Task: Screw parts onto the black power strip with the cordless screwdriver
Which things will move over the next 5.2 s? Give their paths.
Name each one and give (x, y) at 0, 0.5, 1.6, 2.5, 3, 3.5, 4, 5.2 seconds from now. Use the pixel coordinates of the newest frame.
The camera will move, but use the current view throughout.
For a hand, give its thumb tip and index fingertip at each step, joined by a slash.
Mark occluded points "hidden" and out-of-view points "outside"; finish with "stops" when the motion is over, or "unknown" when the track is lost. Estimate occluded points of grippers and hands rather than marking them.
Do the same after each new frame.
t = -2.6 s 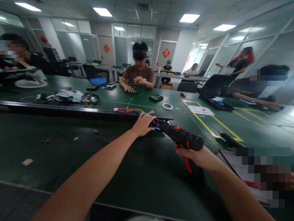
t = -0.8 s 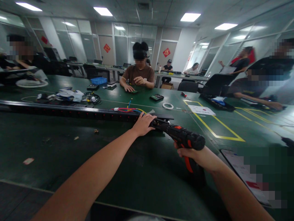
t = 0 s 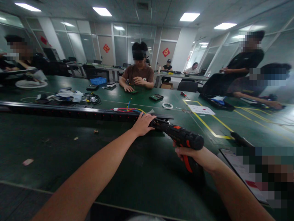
right hand: (174, 150)/(174, 146) (176, 152)/(176, 147) (176, 152)/(176, 146) (176, 153)/(174, 146) (175, 150)/(169, 141) (174, 151)/(172, 146) (175, 153)/(176, 148) (176, 153)/(177, 148)

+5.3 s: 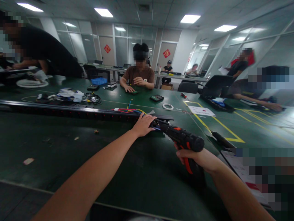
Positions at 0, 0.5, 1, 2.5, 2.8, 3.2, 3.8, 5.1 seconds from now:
right hand: (176, 154)/(178, 149) (176, 154)/(177, 149) (176, 155)/(177, 149) (174, 150)/(173, 145) (176, 148)/(174, 145) (177, 150)/(176, 146) (178, 152)/(177, 149) (178, 154)/(178, 149)

